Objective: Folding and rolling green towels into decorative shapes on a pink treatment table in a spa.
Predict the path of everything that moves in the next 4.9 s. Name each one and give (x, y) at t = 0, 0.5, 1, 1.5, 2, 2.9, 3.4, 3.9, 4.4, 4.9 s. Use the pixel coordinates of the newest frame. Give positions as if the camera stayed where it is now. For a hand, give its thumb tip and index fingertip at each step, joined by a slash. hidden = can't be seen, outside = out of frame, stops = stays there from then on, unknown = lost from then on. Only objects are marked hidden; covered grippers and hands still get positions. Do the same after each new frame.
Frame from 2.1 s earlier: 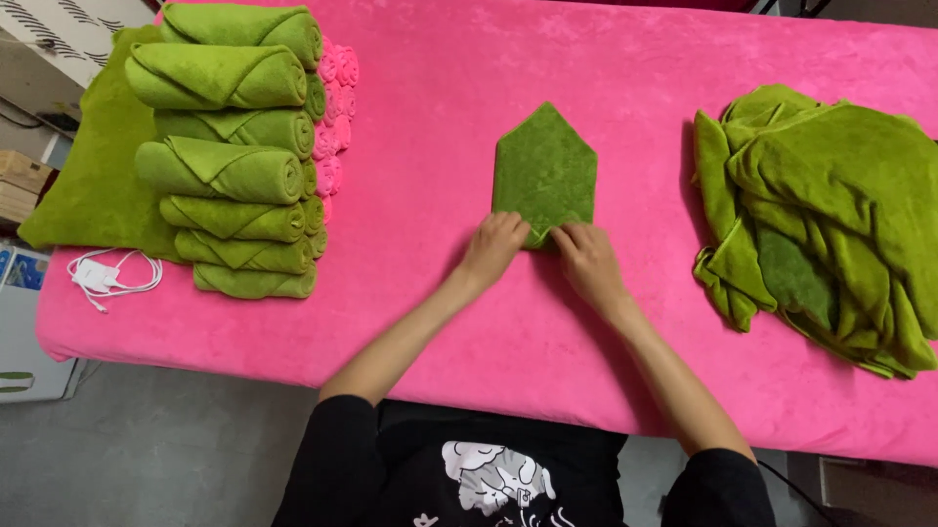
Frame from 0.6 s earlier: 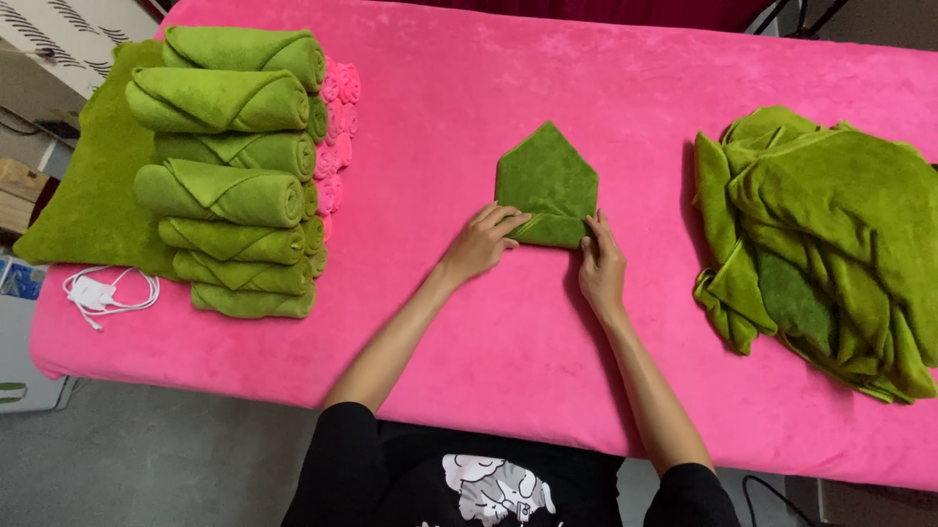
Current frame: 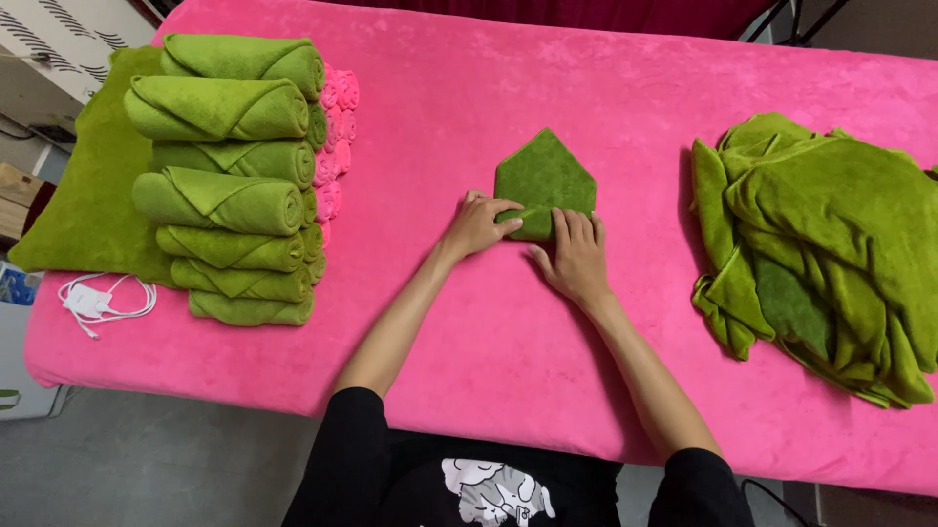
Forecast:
small dark green towel: (545, 193) (542, 190) (541, 185) (545, 172) (544, 158) (546, 189) (537, 250) stops
left hand: (520, 223)/(520, 209) (514, 226)/(516, 198) (512, 203)/(508, 186) (500, 162)/(496, 163) (492, 155)/(481, 143) (546, 215)/(575, 156) (539, 274)/(549, 237) (533, 264)/(543, 244) (537, 257)/(539, 251) (541, 251)/(538, 245)
right hand: (530, 244)/(553, 208) (532, 209)/(552, 202) (529, 214)/(533, 191) (521, 178)/(535, 167) (532, 127)/(544, 125) (588, 179)/(593, 162) (581, 241)/(598, 226) (589, 250)/(595, 226) (583, 237)/(576, 227) (546, 262)/(551, 232)

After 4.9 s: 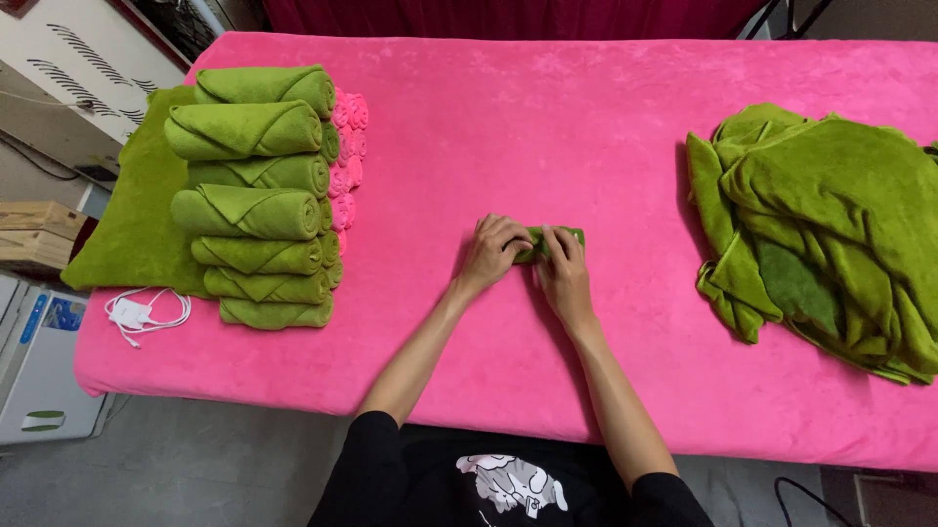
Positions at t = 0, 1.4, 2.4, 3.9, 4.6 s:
small dark green towel: (533, 244) (533, 241) (532, 248) (530, 240) (524, 212)
left hand: (534, 245)/(531, 239) (540, 228)/(534, 224) (534, 264)/(543, 241) (532, 264)/(549, 220) (533, 262)/(558, 190)
right hand: (540, 255)/(542, 226) (548, 235)/(547, 223) (579, 232)/(571, 219) (575, 230)/(576, 216) (573, 188)/(569, 206)

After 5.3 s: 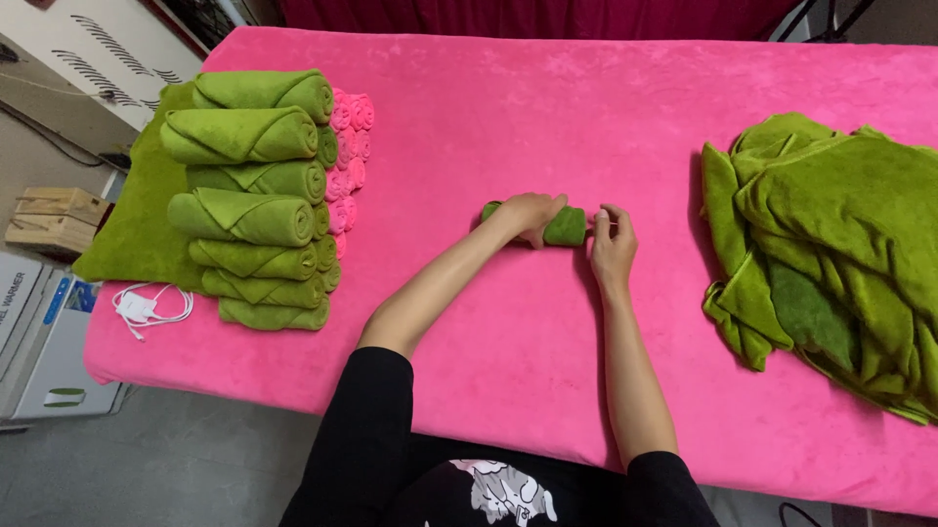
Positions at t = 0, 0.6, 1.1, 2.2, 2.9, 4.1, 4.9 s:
small dark green towel: (533, 224) (486, 282) (296, 348) (244, 357) stops
left hand: (538, 255)/(560, 206) (494, 296)/(499, 251) (317, 356)/(326, 320) (271, 363)/(278, 336) (270, 373)/(275, 336) (260, 363)/(198, 353) (307, 361)/(245, 363)
right hand: (602, 210)/(601, 204) (601, 216)/(613, 204) (588, 227)/(593, 212) (580, 229)/(585, 214) stops

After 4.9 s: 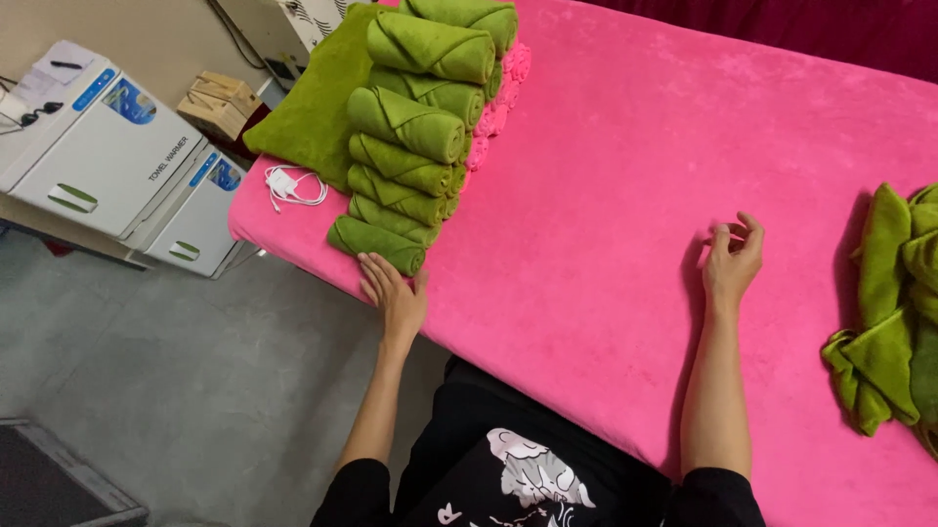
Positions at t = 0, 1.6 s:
left hand: (425, 269)/(373, 253) (673, 354)/(675, 309)
right hand: (724, 226)/(743, 210) outside

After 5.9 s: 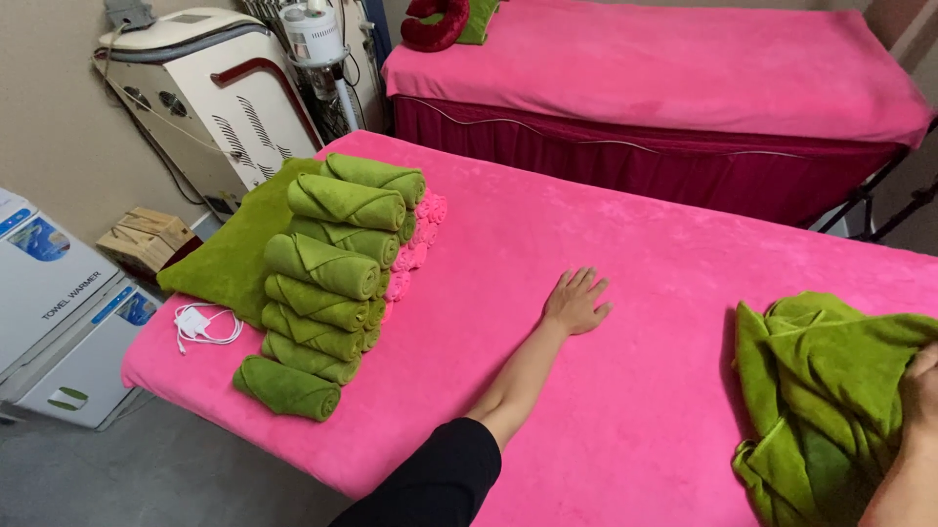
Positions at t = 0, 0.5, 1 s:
left hand: (611, 304)/(607, 276) (617, 316)/(616, 276) (629, 329)/(635, 280)

